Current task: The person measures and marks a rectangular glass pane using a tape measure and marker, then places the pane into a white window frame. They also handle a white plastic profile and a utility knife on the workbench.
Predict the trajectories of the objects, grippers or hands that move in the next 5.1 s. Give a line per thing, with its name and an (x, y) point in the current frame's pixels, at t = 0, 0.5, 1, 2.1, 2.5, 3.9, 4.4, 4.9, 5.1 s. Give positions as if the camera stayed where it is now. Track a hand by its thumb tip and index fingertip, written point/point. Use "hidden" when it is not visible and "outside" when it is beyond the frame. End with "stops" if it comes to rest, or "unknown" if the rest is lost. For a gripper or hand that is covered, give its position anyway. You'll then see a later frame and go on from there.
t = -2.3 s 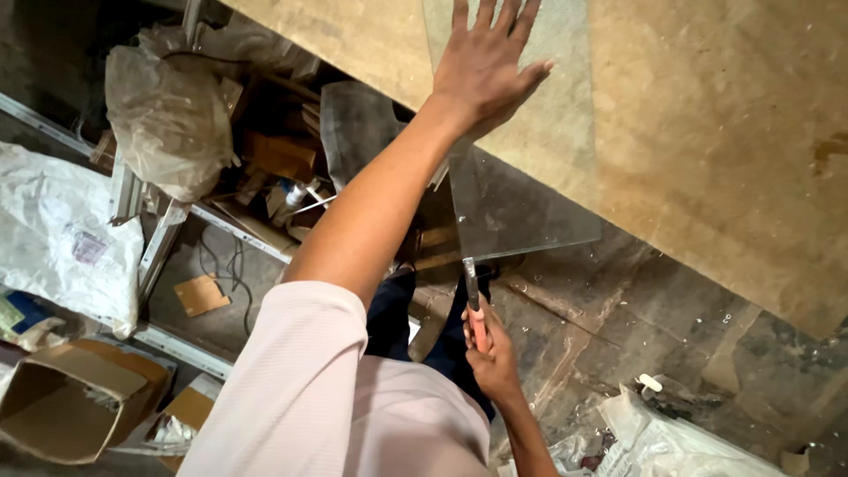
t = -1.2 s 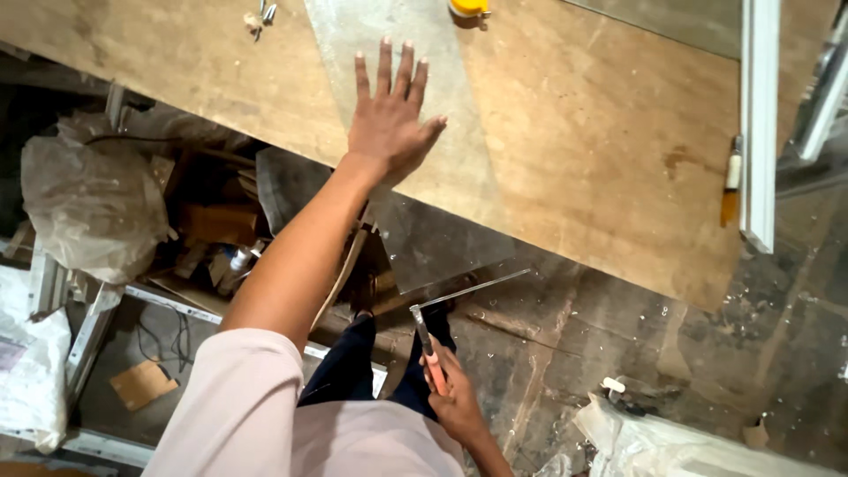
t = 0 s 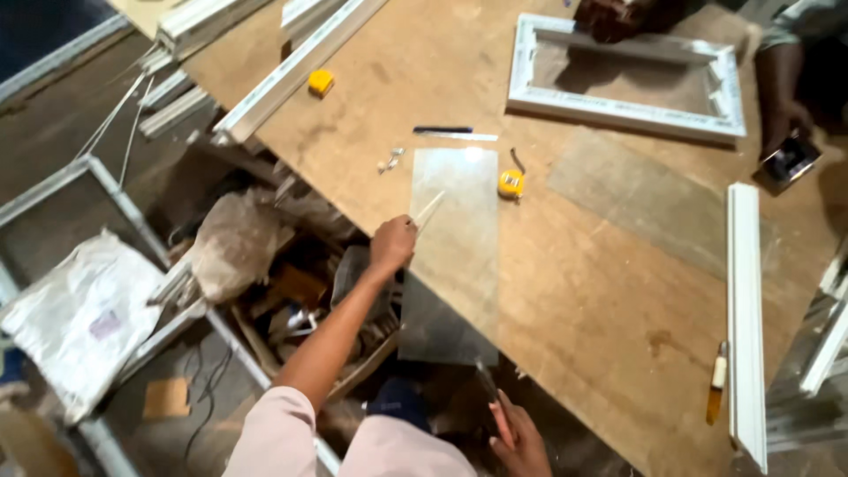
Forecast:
rectangular glass pane: (453, 252) (453, 252) (453, 252) (617, 226) (605, 139) (605, 101) (600, 104) (603, 90) (601, 93)
red-handled pliers: (498, 408) (556, 342) (596, 333) hidden hidden hidden hidden hidden hidden
thin glass strip: (425, 212) (420, 152) stops
left hand: (417, 225)/(414, 226) (417, 163)/(406, 148) (413, 313)/(418, 338) (506, 219)/(476, 199) (513, 175)/(510, 173) (522, 130)/(521, 124) (521, 133)/(519, 126) (521, 106)/(517, 104) (521, 106)/(517, 104)
right hand: (496, 440)/(503, 394) (558, 358)/(567, 337) (505, 314)/(521, 305) (618, 266)/(608, 249) (622, 160)/(617, 154) (618, 127)/(616, 123) (618, 125)/(617, 121) (616, 119)/(615, 117) (615, 116)/(615, 114)

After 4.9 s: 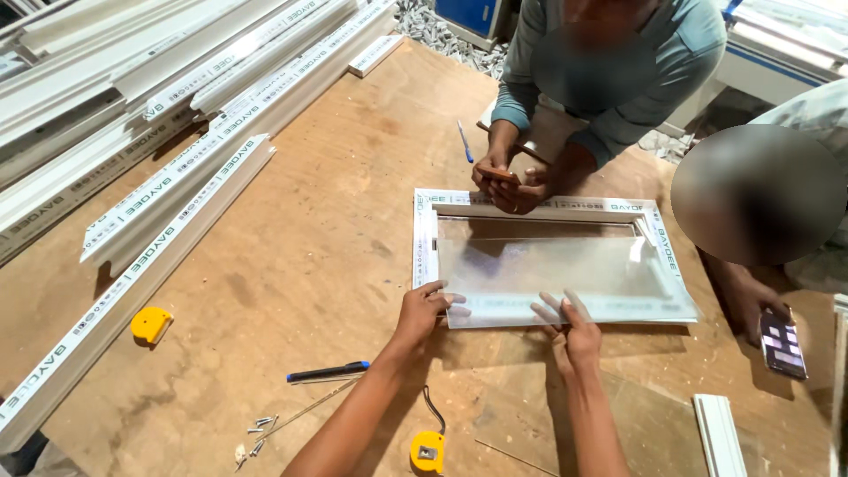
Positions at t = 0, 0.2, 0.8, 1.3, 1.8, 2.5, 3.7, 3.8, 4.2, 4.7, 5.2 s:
rectangular glass pane: (550, 278) (548, 280) (548, 267) (549, 261) (531, 254) stops
left hand: (449, 298)/(445, 283) (449, 297)/(445, 281) (440, 280)/(437, 265) (440, 277)/(435, 264) (433, 272)/(428, 263) (399, 250)/(396, 255) (451, 277)/(419, 245) (451, 276)/(420, 244) (456, 292)/(422, 247) (455, 288)/(420, 245) (449, 290)/(415, 247)
right hand: (569, 307)/(566, 292) (567, 303)/(564, 289) (562, 299)/(555, 290) (557, 282)/(550, 276) (545, 278)/(530, 284) (550, 284)/(549, 305) (540, 280)/(540, 306) (540, 280)/(540, 305) (533, 275)/(533, 299) (605, 286)/(617, 290) (593, 291)/(628, 288)

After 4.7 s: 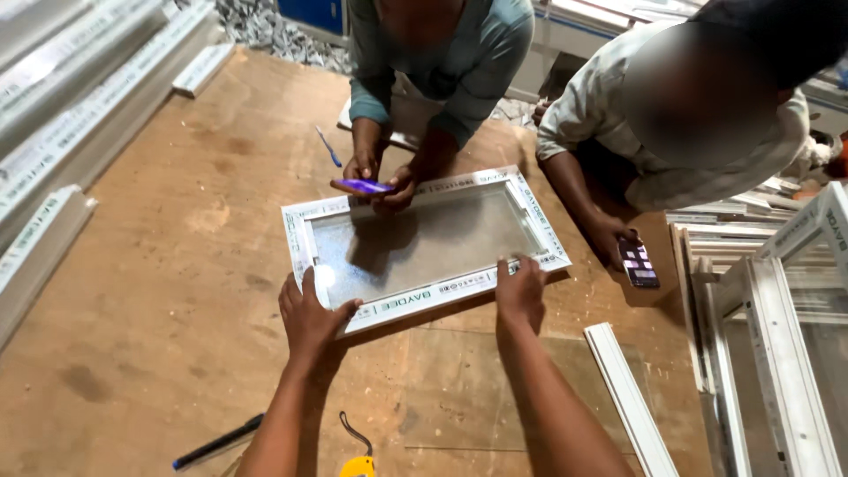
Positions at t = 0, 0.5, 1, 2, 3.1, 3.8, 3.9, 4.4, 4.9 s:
black marker with blue end: (219, 443) (219, 443) (219, 443) outside outside (404, 337) (372, 314) (343, 275) (339, 278)
left hand: (359, 306)/(309, 270) (354, 309)/(305, 273) (360, 309)/(313, 270) outside outside (133, 430)/(135, 435) (125, 406)/(111, 409) (124, 386)/(111, 392) (122, 386)/(108, 393)
right hand: (501, 263)/(513, 263) (493, 270)/(522, 258) outside/(435, 470) outside outside (415, 329)/(403, 326) (359, 307)/(362, 303) (334, 282)/(338, 285) (332, 282)/(335, 284)

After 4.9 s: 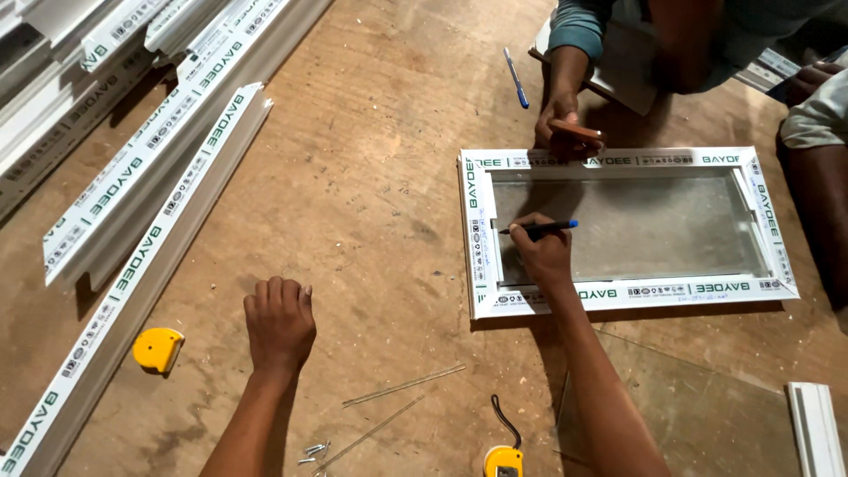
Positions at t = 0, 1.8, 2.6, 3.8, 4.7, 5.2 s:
rectangular glass pane: (625, 227) (625, 227) (625, 227) (610, 270) outside outside
black marker with blue end: (539, 228) (815, 264) (629, 276) (648, 310) outside outside
left hand: (309, 289)/(298, 293) (287, 287)/(277, 296) (291, 289)/(277, 300) (278, 296)/(263, 297) outside outside
right hand: (516, 227)/(516, 228) (823, 237)/(800, 234) (650, 273)/(623, 264) (645, 300)/(635, 302) outside outside

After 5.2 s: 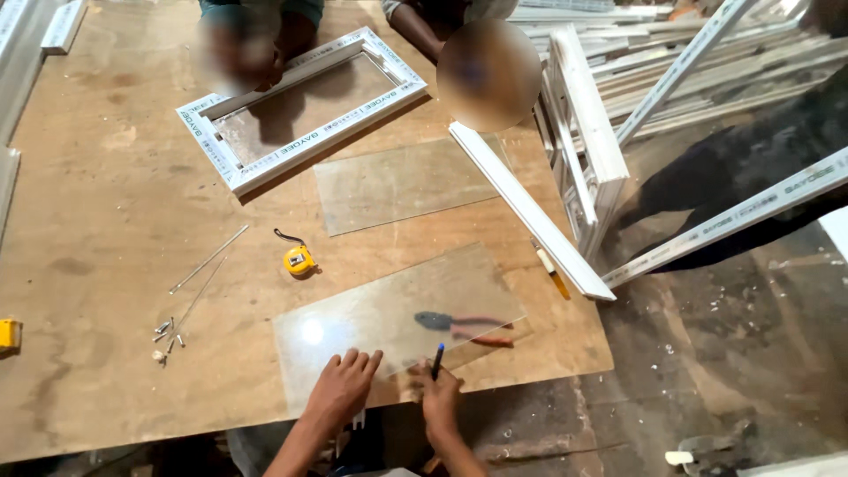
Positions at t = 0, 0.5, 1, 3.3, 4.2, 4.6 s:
rectangular glass pane: (395, 334) (405, 330) (398, 344) (393, 296) stops
red-handled pliers: (461, 327) (461, 327) (508, 340) (243, 283) (228, 251) (228, 251)
black marker with blue end: (435, 367) (479, 348) (516, 360) (272, 283) (357, 301) (339, 325)
left hand: (364, 381)/(376, 350) (361, 378)/(383, 348) (393, 414)/(402, 380) unknown
right hand: (425, 364)/(419, 374) (472, 356)/(487, 331) (509, 364)/(534, 348) (272, 288)/(270, 291) (341, 297)/(344, 292) (320, 327)/(326, 329)

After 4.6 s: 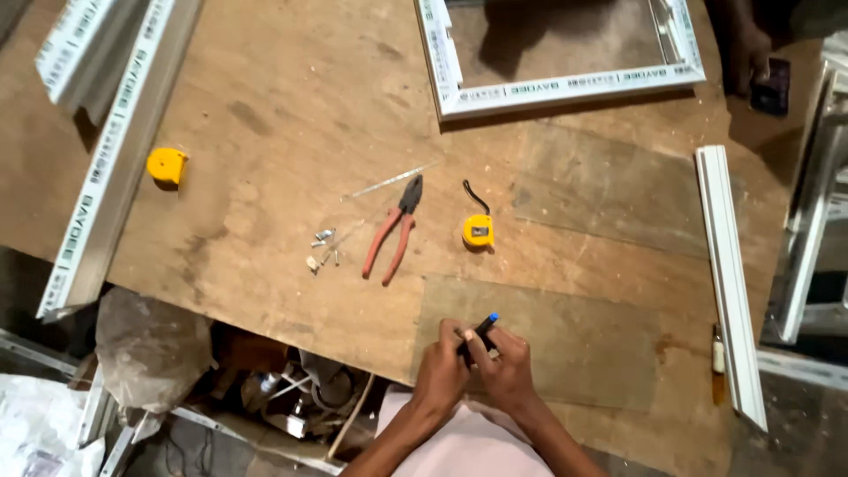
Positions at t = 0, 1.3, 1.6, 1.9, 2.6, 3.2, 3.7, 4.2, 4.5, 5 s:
black marker with blue end: (477, 334) (342, 241) stops
yellow tape measure with black strap: (478, 232) (574, 445) (599, 444) (608, 432) (680, 469) (676, 431) (673, 413) (675, 395) stops
left hand: (464, 343)/(453, 332) (537, 429)/(528, 418) (557, 421)/(548, 412) (589, 405)/(581, 407) (647, 295)/(651, 286) (656, 304)/(663, 297) (660, 302)/(670, 293) (666, 305)/(676, 296) stops
right hand: (465, 335)/(468, 337) (577, 439)/(598, 432) (596, 441)/(609, 435) (580, 421)/(587, 413) (646, 442)/(646, 449) (644, 417)/(654, 423) (648, 396)/(657, 406) (652, 379)/(664, 391) (653, 378)/(666, 385) (647, 376)/(653, 384)

